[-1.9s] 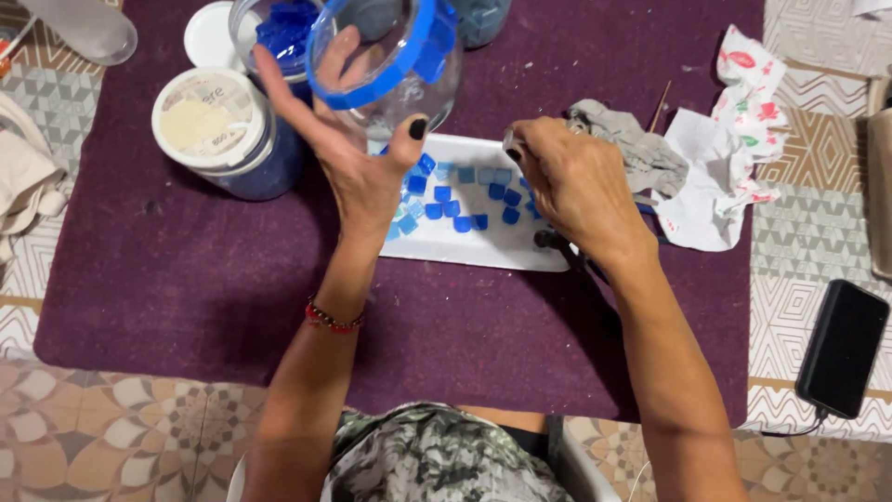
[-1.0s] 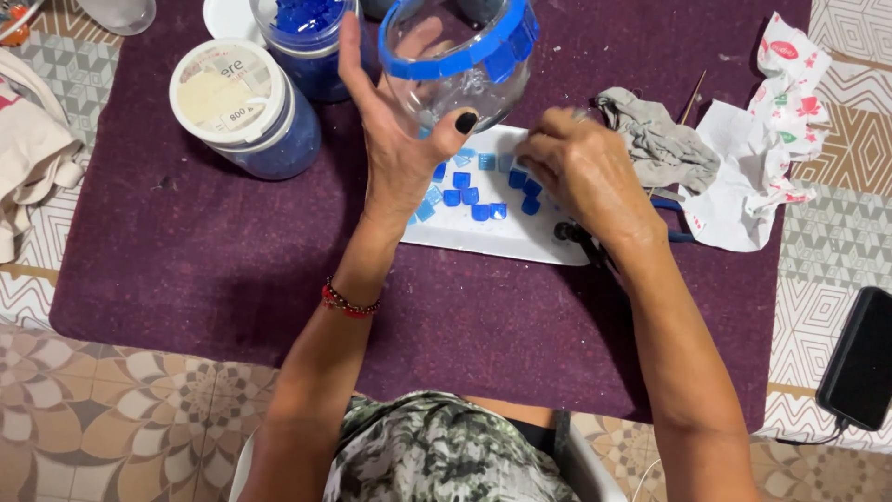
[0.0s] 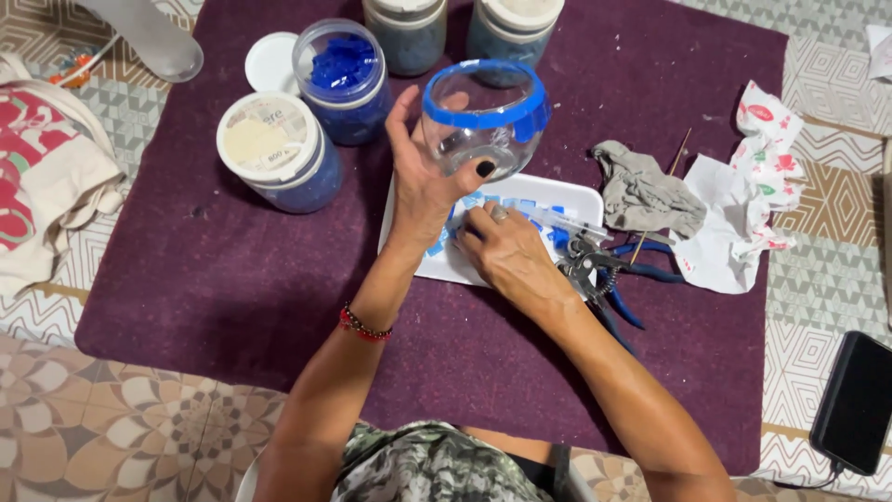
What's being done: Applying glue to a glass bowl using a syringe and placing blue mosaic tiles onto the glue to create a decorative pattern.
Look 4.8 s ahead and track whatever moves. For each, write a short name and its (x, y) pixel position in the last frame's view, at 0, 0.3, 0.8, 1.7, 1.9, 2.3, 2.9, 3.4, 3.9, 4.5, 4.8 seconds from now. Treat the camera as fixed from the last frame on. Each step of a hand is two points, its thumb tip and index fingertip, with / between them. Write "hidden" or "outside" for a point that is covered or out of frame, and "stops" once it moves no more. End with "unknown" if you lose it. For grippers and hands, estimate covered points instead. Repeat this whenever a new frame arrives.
glass bowl with blue rim: (484, 120) (484, 122) (538, 168) (547, 177) stops
blue square mosaic tile: (501, 233) (530, 232) (591, 229) (581, 212) (581, 210) (583, 206) (585, 206) (587, 207) (570, 210) (565, 204) (564, 205)
left hand: (487, 165)/(419, 92) (497, 168)/(444, 102) (554, 233)/(488, 134) (559, 240)/(502, 142) (559, 240)/(502, 141) (561, 240)/(504, 141) (563, 240)/(504, 141) (563, 240)/(504, 140) (557, 238)/(503, 142) (552, 232)/(516, 149) (553, 230)/(517, 147)
right hand: (469, 235)/(474, 244) (513, 235)/(506, 231) (605, 246)/(597, 249) (590, 224)/(585, 241) (590, 222)/(585, 238) (592, 222)/(587, 228) (589, 224)/(586, 229) (589, 224)/(589, 229) (586, 262)/(600, 231) (571, 246)/(583, 195) (571, 246)/(585, 195)

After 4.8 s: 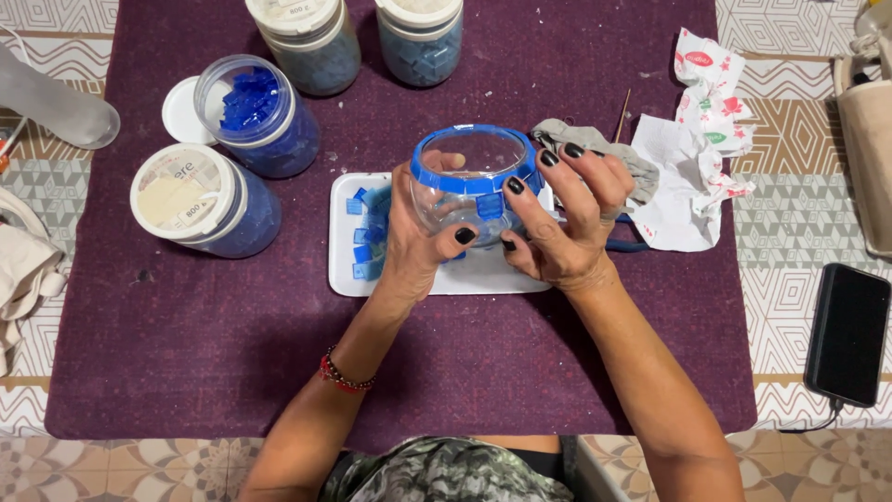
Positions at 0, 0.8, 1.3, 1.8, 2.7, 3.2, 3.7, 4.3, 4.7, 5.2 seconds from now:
blue square mosaic tile: (489, 206) (495, 211) (500, 214) (497, 214) (492, 216) (494, 216) (497, 217) (494, 218) (445, 198) (452, 201)
left hand: (484, 233)/(439, 153) (487, 239)/(446, 157) (489, 243)/(444, 157) (491, 248)/(440, 155) (483, 246)/(443, 157) (484, 248)/(443, 159) (490, 249)/(443, 157) (486, 245)/(444, 156) (435, 208)/(457, 149) (442, 217)/(445, 147)
right hand: (505, 247)/(510, 191) (526, 223)/(519, 195) (514, 239)/(522, 200) (506, 243)/(507, 224) (518, 233)/(520, 203) (520, 237)/(523, 203) (504, 238)/(505, 230) (504, 245)/(510, 228) (520, 276)/(551, 195) (513, 263)/(544, 183)

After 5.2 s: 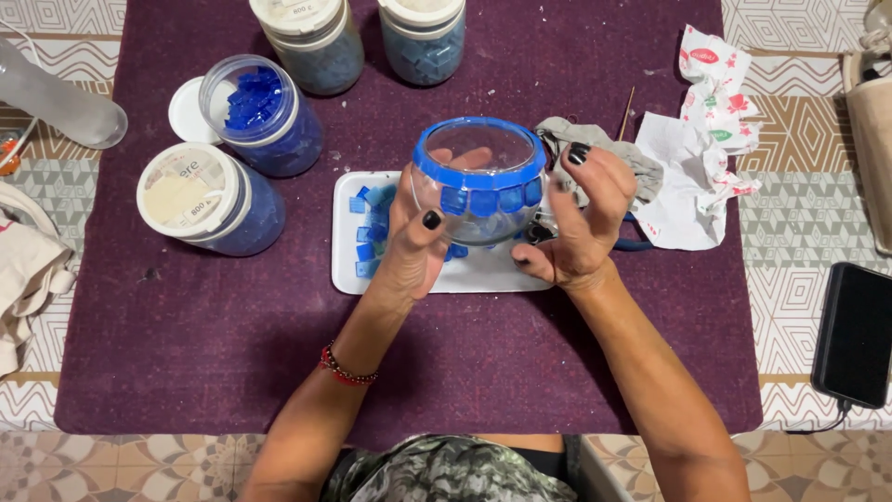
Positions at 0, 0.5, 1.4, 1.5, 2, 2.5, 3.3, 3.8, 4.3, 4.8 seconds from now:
glass bowl with blue rim: (478, 180) (461, 164) (446, 168) (446, 167) (445, 167) (440, 163) (446, 166) (480, 183) stops
blue square mosaic tile: (453, 199) (497, 219) (494, 219) (494, 218) (496, 219) (484, 213) (490, 216) (454, 198) (477, 202) (484, 203)
left hand: (443, 215)/(446, 145) (499, 239)/(404, 134) (500, 236)/(385, 142) (499, 235)/(380, 141) (500, 236)/(377, 144) (488, 237)/(386, 147) (494, 235)/(389, 144) (443, 220)/(447, 142) (462, 226)/(451, 147) (473, 225)/(443, 143)
right hand: (514, 261)/(545, 180) (524, 225)/(558, 130) (525, 278)/(540, 171) (514, 273)/(527, 170) (494, 262)/(516, 169) (491, 289)/(511, 193) (489, 268)/(511, 196) (538, 275)/(568, 202) (498, 283)/(499, 216) (493, 283)/(494, 224)

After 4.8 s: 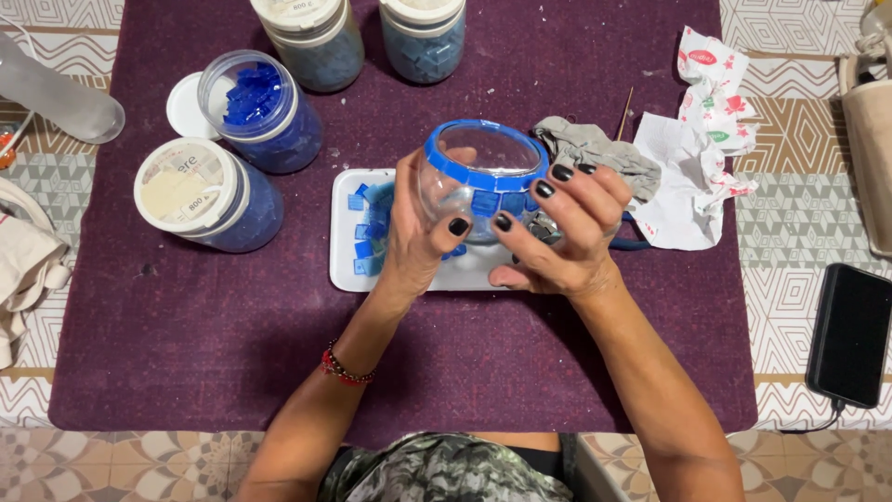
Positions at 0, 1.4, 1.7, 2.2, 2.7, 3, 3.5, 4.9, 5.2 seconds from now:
blue square mosaic tile: (484, 202) (478, 201) (466, 194) (469, 198) (461, 192) (459, 191) (439, 181) (471, 198) (473, 198)
left hand: (473, 224)/(443, 142) (467, 224)/(441, 143) (451, 215)/(440, 143) (452, 216)/(444, 145) (443, 212)/(444, 145) (441, 208)/(444, 142) (423, 197)/(455, 148) (456, 217)/(443, 139) (459, 218)/(440, 139)
right hand: (493, 282)/(495, 223) (507, 271)/(506, 213) (501, 282)/(532, 203) (492, 274)/(521, 200) (495, 273)/(512, 192) (493, 270)/(533, 185) (493, 274)/(518, 190) (475, 271)/(489, 205) (470, 271)/(491, 210)

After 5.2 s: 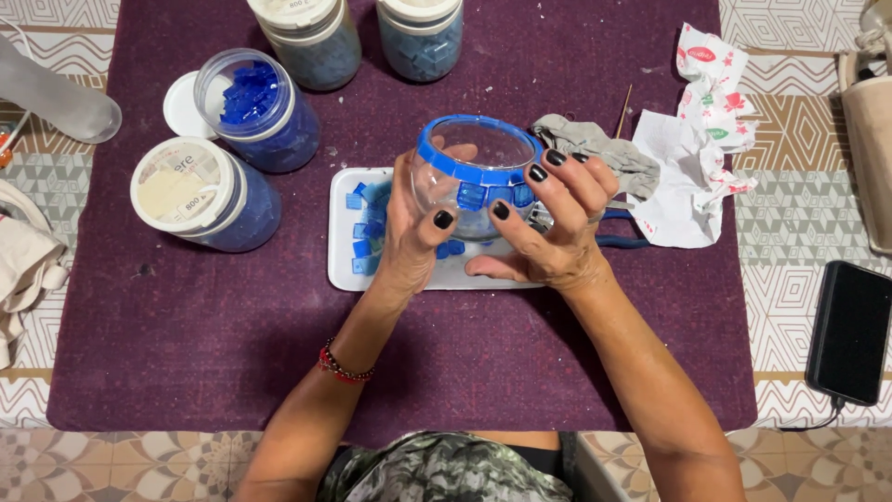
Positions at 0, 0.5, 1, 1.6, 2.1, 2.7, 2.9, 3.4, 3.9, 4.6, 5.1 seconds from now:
glass bowl with blue rim: (477, 174) (478, 175) (441, 135) (467, 104) (448, 119) stops
blue square mosaic tile: (471, 195) (480, 200) (472, 166) hidden hidden hidden hidden hidden hidden hidden hidden
clear plastic syringe barrel: hidden hidden (501, 212) (501, 212) (501, 212) (477, 203) (488, 183) (588, 111) (405, 212) (390, 197) (375, 196)
syringe plunger with black tip: hidden hidden (537, 216) (537, 216) hidden hidden hidden (659, 129) (415, 255) (418, 237) (414, 231)
left hand: (457, 215)/(438, 137) (471, 222)/(439, 140) (452, 189)/(399, 99) (467, 148)/(443, 65) (437, 162)/(402, 64) (401, 170)/(336, 83) (436, 179)/(348, 81) (407, 176)/(369, 75) (405, 245)/(414, 197) (397, 218)/(419, 195) (390, 219)/(406, 195)
right hand: (468, 269)/(489, 208) (464, 266)/(481, 202) (580, 176)/(630, 98) (593, 154)/(626, 94) (537, 149)/(530, 151) (499, 211)/(480, 192) (508, 200)/(492, 168) (655, 131)/(685, 127) (420, 256)/(424, 231) (427, 244)/(413, 261) (427, 234)/(443, 278)

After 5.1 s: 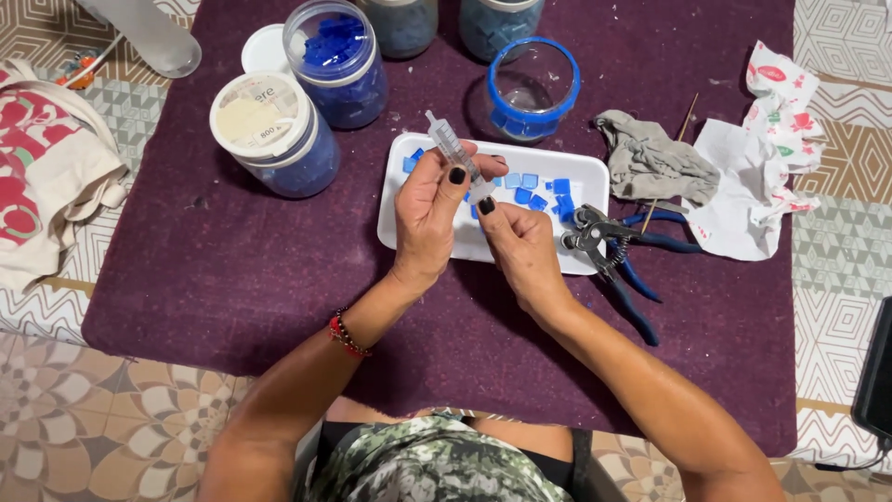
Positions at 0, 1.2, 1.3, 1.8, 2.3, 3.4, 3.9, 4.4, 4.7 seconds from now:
glass bowl with blue rim: (532, 89) (532, 89) (532, 89) (532, 89) (532, 89) (535, 86) (551, 73) (555, 110) (558, 117)
blue square mosaic tile: hidden hidden hidden hidden hidden hidden (529, 98) (545, 136) (543, 142)
clear plastic syringe barrel: (449, 142) (408, 114) (442, 121) (565, 174) (641, 127) (635, 131) hidden hidden hidden
syringe plunger with black tip: (478, 187) (528, 156) (568, 126) (656, 102) (668, 136) (684, 119) stops
left hand: (461, 166)/(477, 148) (439, 141)/(424, 109) (458, 149)/(451, 121) (555, 195)/(546, 151) (633, 142)/(617, 132) (505, 137)/(501, 41) (543, 130)/(508, 35) (562, 173)/(495, 74) (561, 175)/(498, 78)
right hand: (485, 198)/(493, 246) (529, 168)/(532, 224) (553, 159)/(538, 186) (630, 138)/(635, 128) (644, 160)/(644, 180) (589, 160)/(637, 86) (611, 139)/(679, 64) (599, 171)/(611, 167) (590, 172)/(598, 160)

